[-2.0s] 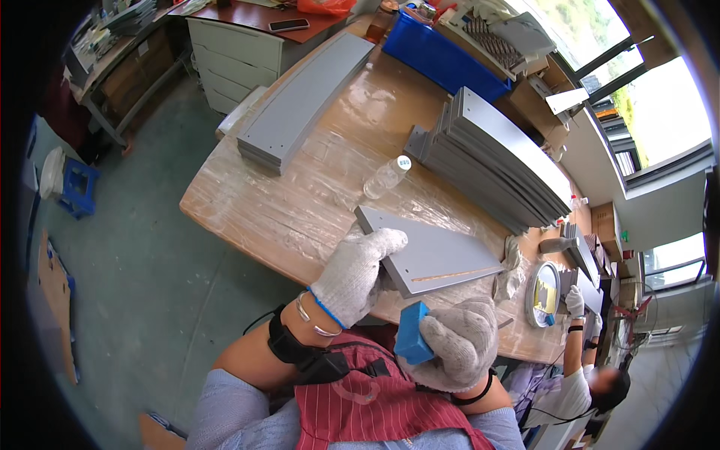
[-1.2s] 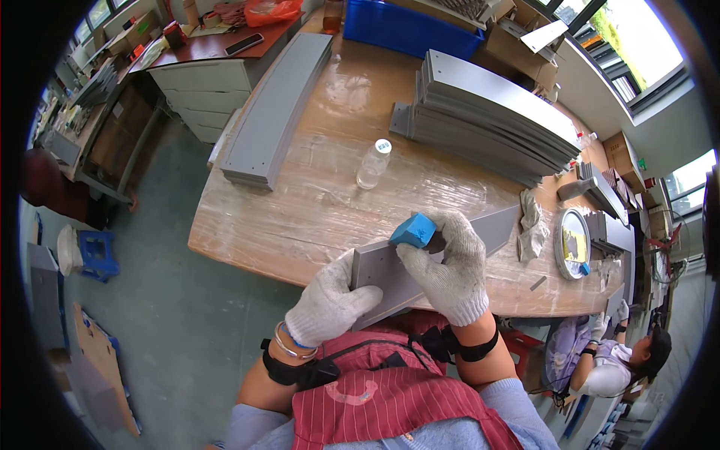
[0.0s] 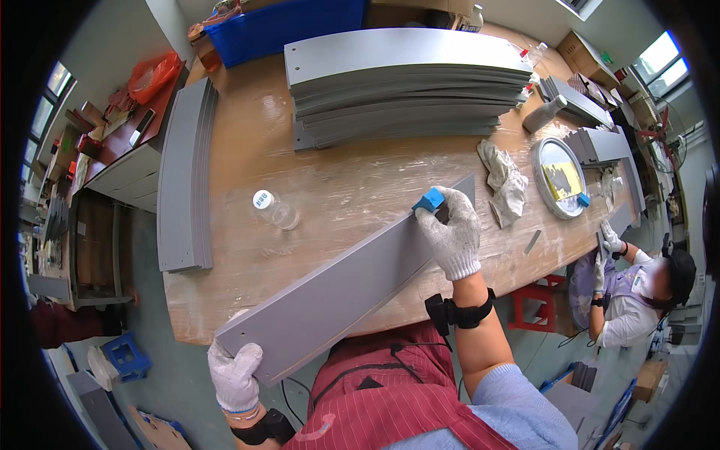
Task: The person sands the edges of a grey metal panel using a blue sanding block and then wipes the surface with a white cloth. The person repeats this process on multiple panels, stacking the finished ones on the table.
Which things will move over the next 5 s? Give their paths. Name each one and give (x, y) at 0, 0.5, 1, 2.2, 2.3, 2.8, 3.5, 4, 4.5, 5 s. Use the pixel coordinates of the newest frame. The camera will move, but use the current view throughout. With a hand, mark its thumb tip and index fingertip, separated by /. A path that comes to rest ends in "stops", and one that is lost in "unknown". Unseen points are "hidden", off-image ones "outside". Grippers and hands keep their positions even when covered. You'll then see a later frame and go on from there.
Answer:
long grey panel: (347, 288) (349, 276) (360, 271) (330, 298) (330, 301) (332, 277) (330, 285) (327, 291) (339, 287) (352, 272)
blue sanding block: (429, 201) (409, 206) (480, 167) (364, 245) (361, 252) (363, 281) (368, 333) (323, 352) (405, 279) (409, 264)
left hand: (256, 350)/(242, 315) (230, 344)/(220, 317) (226, 345)/(215, 322) (277, 326)/(274, 298) (278, 325)/(275, 297) (272, 295)/(282, 280) (267, 313)/(284, 293) (269, 320)/(291, 302) (262, 321)/(273, 314) (252, 323)/(268, 320)
right hand: (418, 209)/(428, 195) (405, 215)/(413, 195) (476, 170)/(480, 165) (368, 253)/(367, 235) (364, 260)/(361, 240) (399, 290)/(397, 287) (361, 352)/(361, 318) (322, 361)/(307, 346) (392, 292)/(401, 269) (401, 273)/(411, 251)

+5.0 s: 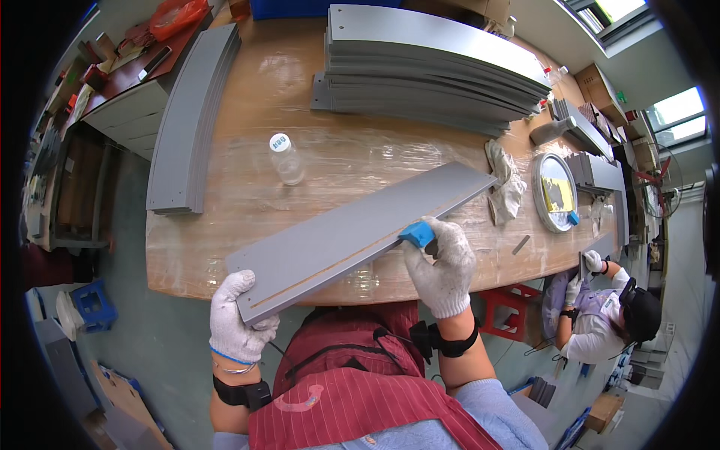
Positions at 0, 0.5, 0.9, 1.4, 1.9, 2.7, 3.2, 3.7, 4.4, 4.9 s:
long grey panel: (358, 234) (367, 232) (363, 230) (360, 228) (358, 230) (360, 226) (364, 225) (355, 227) (357, 219) (342, 227)
blue sanding block: (417, 234) (424, 223) (433, 218) (500, 185) (487, 195) (468, 207) (438, 224) (402, 236) (369, 246) (531, 220)
left hand: (244, 272)/(260, 272) (232, 275)/(248, 276) (225, 273)/(236, 272) (213, 275)/(231, 273) (215, 278)/(226, 271) (219, 273)/(230, 260) (225, 268)/(239, 259) (234, 259)/(248, 258) (236, 263)/(247, 255) (220, 261)/(225, 264)
right hand: (407, 243)/(423, 221) (420, 229)/(436, 209) (434, 220)/(449, 202) (497, 186)/(505, 184) (484, 197)/(496, 190) (457, 215)/(472, 203) (426, 231)/(443, 214) (391, 246)/(406, 226) (364, 261)/(384, 221) (526, 222)/(532, 214)

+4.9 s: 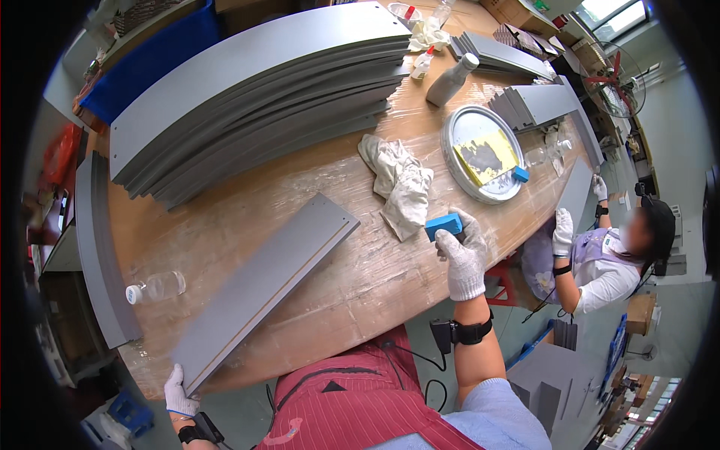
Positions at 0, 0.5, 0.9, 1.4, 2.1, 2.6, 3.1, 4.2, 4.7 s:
long grey panel: (264, 287) (264, 310) (276, 318) (284, 323) (302, 282) (311, 285) (313, 287) (320, 305) (317, 298)
blue sanding block: (443, 226) (365, 217) (364, 206) (355, 210) (375, 253) (366, 209) (395, 238) (379, 217) (414, 186)
left hand: (175, 364)/(182, 362) (178, 377)/(184, 375) (180, 378)/(186, 376) (183, 382)/(189, 380) (275, 260)/(272, 262) (289, 256)/(283, 273) (290, 258)/(283, 274) (314, 292)/(280, 295) (302, 277)/(277, 291)
right hand: (434, 234)/(446, 213) (368, 226)/(363, 200) (363, 215)/(359, 194) (353, 214)/(350, 197) (376, 264)/(371, 236) (364, 224)/(365, 189) (393, 251)/(389, 219) (378, 226)/(372, 191) (416, 193)/(422, 172)

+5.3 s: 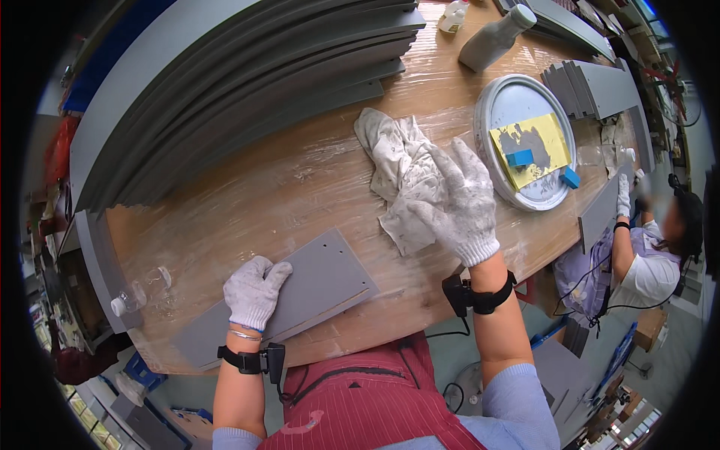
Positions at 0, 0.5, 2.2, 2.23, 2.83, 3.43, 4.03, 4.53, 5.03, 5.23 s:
long grey panel: (287, 299) (267, 327) (255, 311) (255, 308) (285, 297) (305, 289) (243, 352) (226, 380) (222, 364) (254, 319)
white cloth: (402, 174) (295, 243) (205, 331) (204, 330) (388, 267) (177, 388) (435, 203) (153, 400) (183, 430) (191, 402)
left hand: (288, 267)/(269, 274) (282, 261)/(279, 260) (186, 361)/(187, 347) (188, 357)/(188, 343) (194, 345)/(186, 335) (172, 397)/(152, 378) (178, 411)/(150, 391) (188, 410)/(163, 386) (169, 402)/(170, 394) (175, 371)/(185, 374)
right hand: (420, 198)/(439, 157) (301, 277)/(291, 244) (202, 346)/(192, 328) (202, 351)/(187, 332) (380, 230)/(391, 219) (187, 429)/(155, 408) (440, 177)/(446, 174) (163, 403)/(139, 391) (187, 440)/(164, 427) (197, 414)/(178, 403)

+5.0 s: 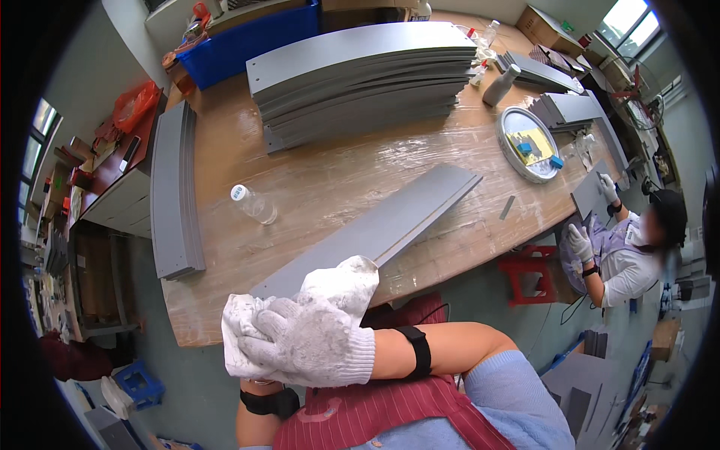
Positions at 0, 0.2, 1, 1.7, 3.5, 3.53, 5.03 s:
long grey panel: (366, 238) (380, 227) (376, 238) (321, 263) (180, 179) (178, 183) (166, 168)
white cloth: (309, 298) (310, 287) (470, 165) (347, 219) (464, 163) stops
left hand: (252, 316)/(256, 307) (256, 299)/(271, 301) (260, 321)/(264, 307) (283, 294)/(290, 270) (229, 276)/(230, 263) (219, 275)/(220, 264) (187, 250)/(163, 225)
right hand: (269, 362)/(245, 333) (289, 334)/(270, 312) (484, 153)/(486, 159) (398, 270)/(371, 236) (209, 196)/(214, 190) (204, 198)/(211, 193) (225, 274)/(233, 265)

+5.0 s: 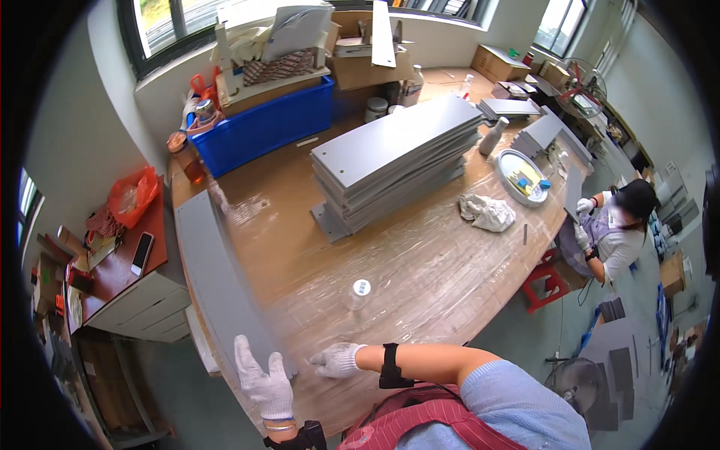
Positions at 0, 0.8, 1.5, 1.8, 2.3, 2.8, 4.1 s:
white cloth: (486, 213) (486, 213) (486, 213) (486, 213) (486, 213) (495, 209) (466, 239)
long grey panel: (399, 137) (399, 137) (415, 128) (418, 134) (416, 124) (422, 134) (433, 288)
left hand: (278, 359)/(241, 340) (254, 264)/(238, 260) (351, 156)/(316, 148) (363, 198)/(333, 175) (349, 232)/(349, 220) (351, 212)/(358, 213) (376, 372)/(362, 358)
right hand: (318, 370)/(315, 359) (480, 253)/(480, 259) (483, 258)/(479, 264) (457, 230)/(439, 232) (424, 184)/(417, 185) (461, 201)/(461, 194) (472, 246)/(469, 236)

